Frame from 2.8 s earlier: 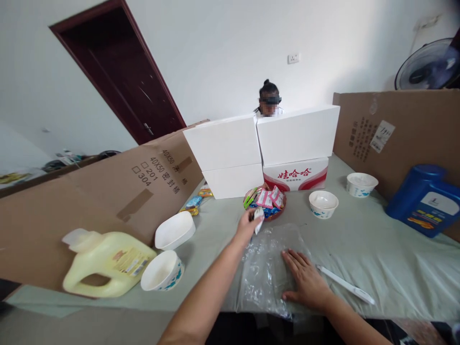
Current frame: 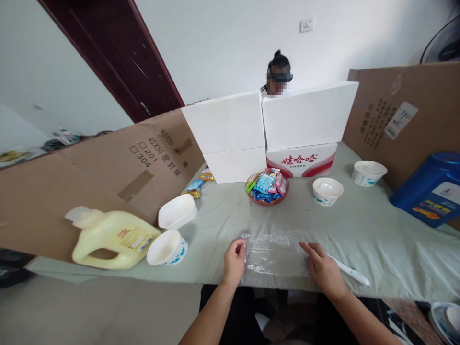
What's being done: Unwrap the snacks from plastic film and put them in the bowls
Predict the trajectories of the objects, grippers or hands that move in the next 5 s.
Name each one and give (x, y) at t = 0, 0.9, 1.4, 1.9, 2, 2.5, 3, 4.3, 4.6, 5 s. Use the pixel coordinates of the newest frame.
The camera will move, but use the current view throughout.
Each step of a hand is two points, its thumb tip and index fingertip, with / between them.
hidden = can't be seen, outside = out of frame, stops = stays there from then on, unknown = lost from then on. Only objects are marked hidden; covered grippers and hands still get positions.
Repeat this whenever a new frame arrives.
clear plastic film: (275, 254) (282, 257) (275, 258) (279, 258) (278, 259) (276, 253) (281, 251) (266, 252) (267, 247) (266, 251)
left hand: (243, 245)/(246, 242) (287, 272)/(286, 248) (269, 265)/(264, 241) (252, 285)/(254, 270) (250, 286)/(254, 274) (243, 249)/(245, 252) (260, 249)/(262, 241) (289, 270)/(285, 254) (271, 255)/(272, 252) (259, 244)/(254, 236)
right hand: (311, 255)/(299, 242) (314, 238)/(315, 233) (285, 265)/(284, 240) (309, 285)/(302, 265) (312, 279)/(304, 269) (308, 249)/(304, 250) (304, 243)/(306, 245) (281, 245)/(280, 243) (282, 258)/(277, 246) (277, 259)/(269, 246)

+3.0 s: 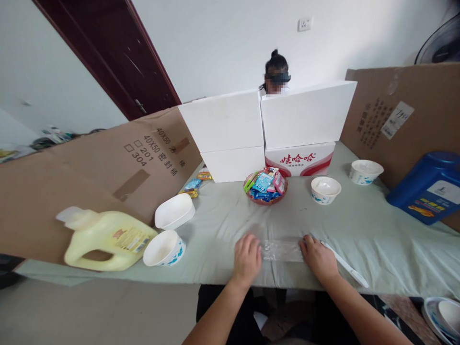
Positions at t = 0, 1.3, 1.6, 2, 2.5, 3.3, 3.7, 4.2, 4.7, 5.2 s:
clear plastic film: (280, 250) (266, 251) (266, 246) (265, 250) (265, 252) (267, 252) (265, 254) (260, 246) (269, 254) (274, 249)
left hand: (259, 248)/(261, 240) (288, 268)/(285, 253) (270, 254)/(271, 250) (259, 243)/(253, 235) (254, 244)/(251, 231) (266, 258)/(273, 249) (258, 257)/(265, 243) (260, 253)/(258, 237) (263, 252)/(258, 236) (270, 244)/(269, 243)
right hand: (302, 242)/(305, 244) (281, 244)/(279, 242) (281, 257)/(276, 245) (276, 258)/(269, 245) (274, 259)/(267, 244) (281, 265)/(274, 264) (271, 253)/(269, 254) (265, 242)/(264, 241) (271, 242)/(268, 244) (272, 249)/(275, 249)

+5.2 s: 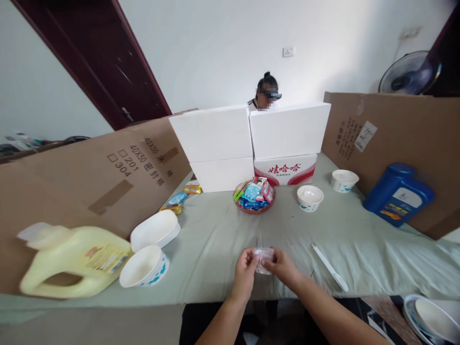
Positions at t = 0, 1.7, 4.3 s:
small blue and red snack packets: (252, 192) (252, 192) (350, 203)
red basket of snacks: (254, 196) (254, 196) (350, 213)
white paper bowl with blue pattern: (310, 198) (310, 198) (297, 194)
left hand: (259, 253)/(258, 253) (263, 263)/(262, 268) (293, 200)/(293, 198)
right hand: (261, 259)/(264, 259) (299, 206)/(303, 203) (360, 223)/(352, 221)

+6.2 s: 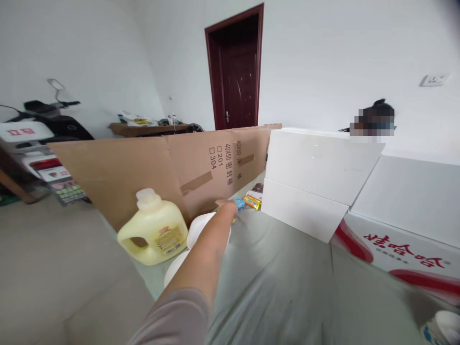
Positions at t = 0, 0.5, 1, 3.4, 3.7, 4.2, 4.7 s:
bunch of yellow snack bars: hidden hidden (262, 231) (262, 231) (267, 236) outside outside
clear plastic film: hidden hidden (262, 230) (262, 230) (267, 236) outside outside
light blue wrapped snack pack: (239, 204) (239, 204) (239, 204) (239, 204) (236, 265) (230, 276) (224, 289)
yellow wrapped snack pack: (252, 202) (252, 202) (252, 202) (247, 222) (239, 244) (227, 252) (227, 252)
white and brown snack packets: (257, 191) (257, 191) (257, 191) (252, 207) (249, 225) (242, 235) (242, 235)

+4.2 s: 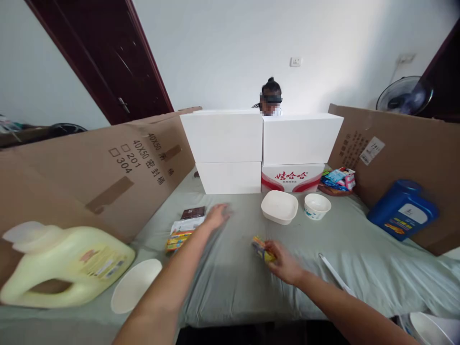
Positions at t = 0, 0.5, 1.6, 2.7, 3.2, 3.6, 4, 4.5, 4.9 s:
bunch of yellow snack bars: (263, 250) (278, 262) (284, 260) (278, 261) (279, 261) (277, 262) (276, 262) (277, 265) (282, 265)
clear plastic film: (263, 248) (278, 258) (284, 255) (268, 254) (279, 256) (279, 257) (279, 278) stops
light blue wrapped snack pack: (190, 251) (186, 261) stops
long white utility knife: (336, 275) (336, 275) (330, 270) (350, 279) stops
left hand: (235, 215)/(230, 207) (262, 259)/(259, 249) (276, 277)/(283, 259) (259, 249)/(257, 253) (257, 259)/(260, 255) (256, 259)/(259, 261) (267, 310)/(277, 313) (260, 281)/(259, 286) (277, 276)/(282, 250)
right hand: (269, 261)/(263, 250) (310, 259)/(308, 257) (329, 270)/(323, 263) (288, 267)/(282, 254) (301, 266)/(297, 262) (306, 261)/(299, 262) (287, 276)/(275, 270) (305, 290)/(304, 288) (287, 278)/(290, 254)

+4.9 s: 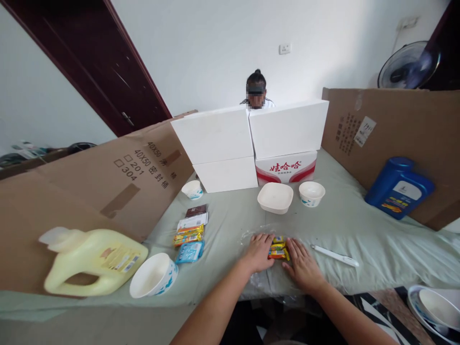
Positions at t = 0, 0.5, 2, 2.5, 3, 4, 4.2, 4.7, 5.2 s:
bunch of yellow snack bars: (278, 249) (276, 195) (276, 202) stops
clear plastic film: (273, 261) (266, 259) (270, 260) (270, 260) (273, 255) (277, 249) (275, 254) stops
left hand: (273, 259)/(278, 236) (271, 205)/(275, 191) (257, 267)/(261, 247) (236, 305)/(246, 290) (249, 255)/(248, 250) (257, 245)/(259, 239) (273, 255)/(275, 243) (255, 252)/(249, 234) (243, 275)/(252, 270)
right hand: (284, 261)/(285, 239) (284, 262)/(285, 243) (284, 265)/(291, 240) (317, 300)/(298, 277) (301, 251)/(299, 259) (298, 250)/(293, 243) (280, 251)/(274, 240) (287, 250)/(291, 233) (306, 267)/(300, 268)

